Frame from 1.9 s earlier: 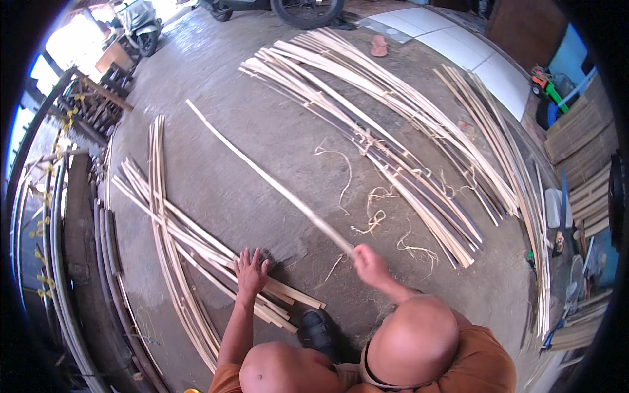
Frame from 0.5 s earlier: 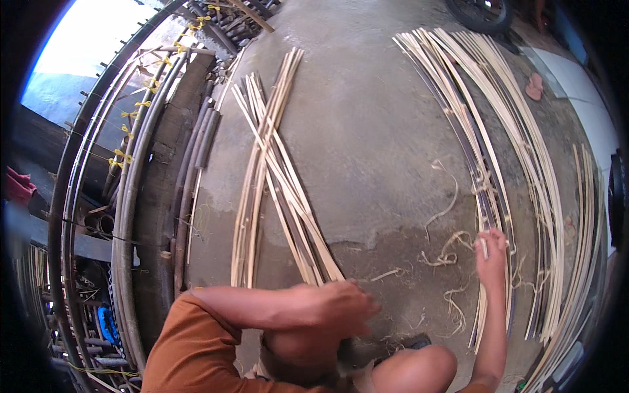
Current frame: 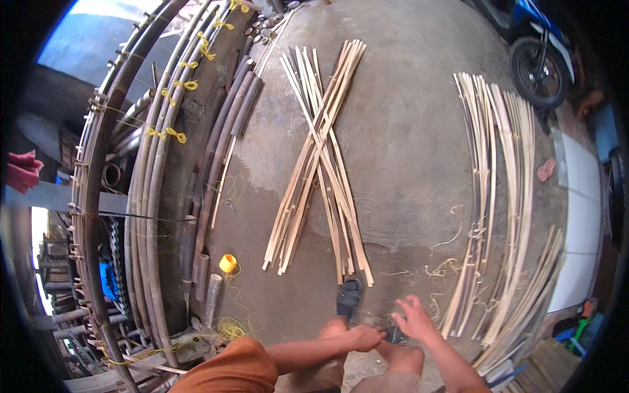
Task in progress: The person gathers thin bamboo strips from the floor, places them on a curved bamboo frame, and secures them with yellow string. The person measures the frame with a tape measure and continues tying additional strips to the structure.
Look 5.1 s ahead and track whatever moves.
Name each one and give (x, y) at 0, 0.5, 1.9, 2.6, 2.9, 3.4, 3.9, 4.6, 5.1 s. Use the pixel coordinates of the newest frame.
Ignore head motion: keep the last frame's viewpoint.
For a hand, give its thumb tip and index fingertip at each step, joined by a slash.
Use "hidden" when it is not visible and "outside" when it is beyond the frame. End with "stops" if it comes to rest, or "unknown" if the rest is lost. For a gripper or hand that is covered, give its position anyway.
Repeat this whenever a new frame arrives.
crossed bundle of bamboo strips: (320, 152) (320, 152) (319, 119) (311, 78) (340, 43) (372, 36) outside stops
pale flat bamboo strip: hidden hidden hidden hidden hidden hidden (398, 77) outside outside
left hand: (376, 343)/(379, 337) (326, 305)/(323, 298) (323, 134)/(323, 146) (323, 121)/(327, 134) (359, 86)/(360, 101) (376, 81)/(372, 90) (333, 103)/(333, 112) outside (139, 16)/(140, 23)
right hand: (397, 315)/(402, 302) (411, 268)/(426, 253) (331, 134)/(342, 144) (331, 126)/(336, 133) (366, 95)/(372, 102) (387, 83)/(396, 91) (390, 81)/(397, 82) unknown

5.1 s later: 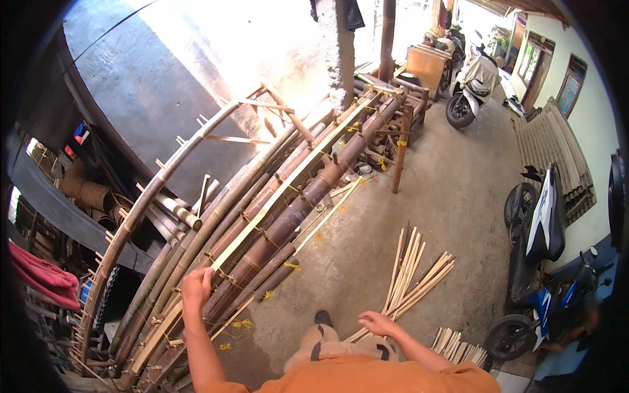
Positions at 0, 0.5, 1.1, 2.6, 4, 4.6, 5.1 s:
pale flat bamboo strip: (260, 216) (272, 205) (313, 161) (352, 134) (358, 127) stops
yellow string bundle: hidden hidden hidden (401, 144) (401, 144) (311, 63) (346, 108)
left hand: (210, 270)/(209, 270) (233, 233)/(227, 226) (299, 187)/(292, 184) (361, 120)/(358, 121) (351, 105)/(345, 109) (377, 105)/(375, 106) (375, 100)/(375, 103)
right hand: (360, 320)/(360, 315) (361, 213)/(363, 212) (337, 151)/(337, 157) (386, 121)/(380, 124) (399, 115)/(400, 122) (358, 83)/(357, 90) (399, 110)/(405, 114)

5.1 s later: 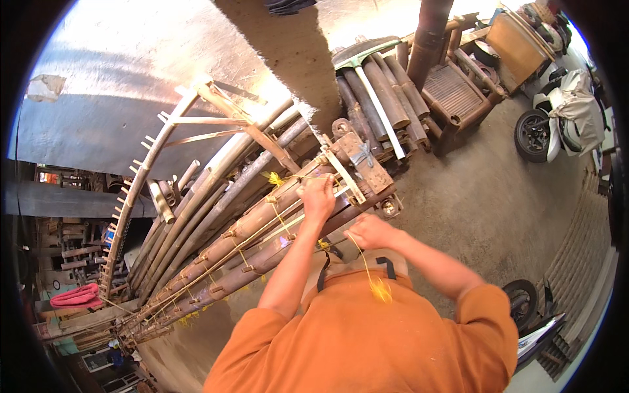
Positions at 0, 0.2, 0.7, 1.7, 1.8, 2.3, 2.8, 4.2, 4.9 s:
yellow string bundle: (275, 180) (286, 172) (317, 152) stops
yellow string bundle: (379, 289) (367, 275) (340, 243) (340, 243) (340, 243) hidden hidden hidden hidden
yellow string bundle: hidden hidden hidden (200, 207) (259, 327) (318, 249) (307, 252) (307, 252) hidden
left hand: (329, 176)/(331, 177) (307, 134)/(313, 135) (228, 208)/(224, 203) (243, 244)/(247, 242) (242, 244)/(245, 243) (228, 205)/(230, 201) (222, 263)/(218, 258) (195, 238)/(199, 235) (197, 283)/(195, 280)
right hand: (345, 233)/(358, 237) (342, 234)/(354, 239) (284, 278)/(284, 272) (222, 256)/(233, 264) (241, 297)/(257, 297) (327, 277)/(313, 280) (231, 279)/(230, 277) (225, 303)/(227, 298) (209, 296)/(205, 294)

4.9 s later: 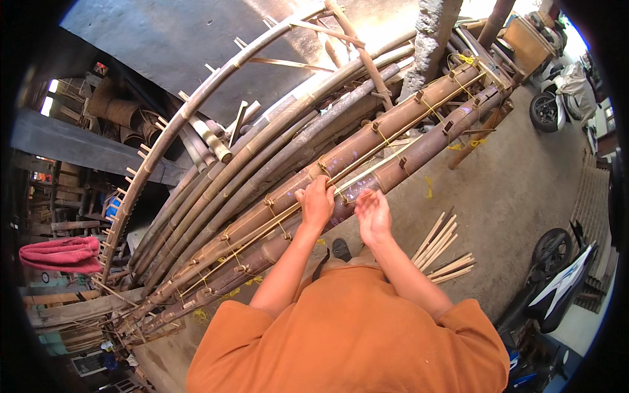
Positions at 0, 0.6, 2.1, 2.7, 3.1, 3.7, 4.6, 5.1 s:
yellow string bundle: hidden hidden (180, 240) (325, 291) hidden hidden hidden hidden
left hand: (329, 187)/(326, 182) (330, 184)/(329, 185) (281, 220)/(284, 215) (271, 203)/(277, 203) (248, 179)/(249, 175) (245, 246)/(246, 241) (223, 205)/(225, 202) (217, 273)/(215, 272)
right hand: (366, 192)/(356, 192) (326, 208)/(338, 212) (219, 219)/(222, 212) (290, 268)/(303, 273) (290, 270)/(291, 264) (199, 233)/(209, 229) (257, 291)/(256, 285) (190, 279)/(191, 288)

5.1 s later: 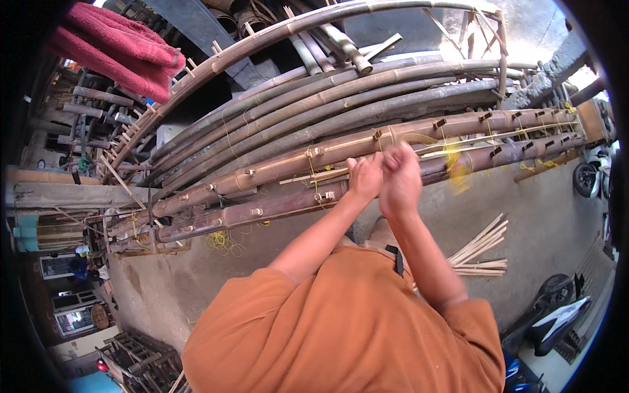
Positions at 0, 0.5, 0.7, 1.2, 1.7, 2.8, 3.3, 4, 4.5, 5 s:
yellow string bundle: (455, 165) (354, 70) (382, 238) hidden hidden hidden hidden hidden hidden hidden
left hand: (381, 166)/(377, 164) (377, 160)/(375, 161) (382, 143)/(382, 148) (352, 110)/(347, 109) (316, 180)/(320, 176) (310, 161)/(312, 158) (312, 124)/(313, 127) (318, 189)/(321, 183) (324, 182)/(325, 181) (321, 180)/(325, 183)
right hand: (404, 145)/(398, 159) (379, 157)/(383, 173) (372, 208)/(381, 218) (370, 209)/(376, 207) (320, 212)/(326, 211) (331, 220)/(336, 222) (333, 223)/(336, 225) (327, 186)/(332, 196) (332, 178)/(335, 176) (333, 180)/(335, 177)

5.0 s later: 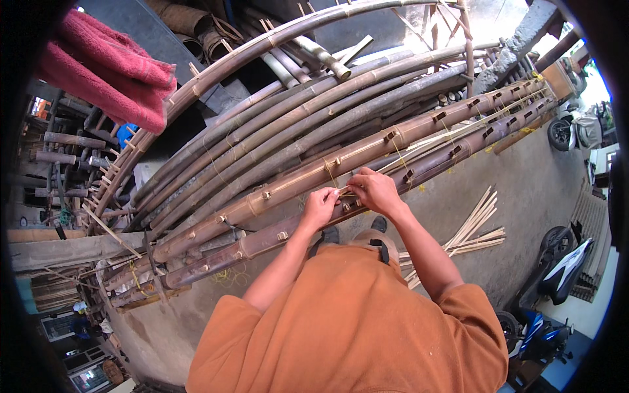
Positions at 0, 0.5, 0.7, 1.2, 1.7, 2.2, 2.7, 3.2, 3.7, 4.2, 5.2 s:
left hand: (337, 191)/(340, 193) (345, 198)/(345, 191) (347, 195)/(348, 188) (350, 194)/(346, 186) (344, 192)/(348, 187) (343, 178)/(345, 183) (340, 175)/(343, 182) (339, 173)/(343, 179) (338, 174)/(342, 179) (328, 120)/(327, 125) (493, 169)/(490, 166)
right hand: (353, 187)/(354, 185) (354, 189)/(354, 184) (354, 188)/(353, 184) (360, 199)/(359, 195) (366, 200)/(356, 196) (364, 192)/(357, 190) (368, 190)/(368, 187) (364, 197)/(358, 192) (367, 197)/(366, 197) (364, 224)/(363, 222) (432, 286)/(429, 284)

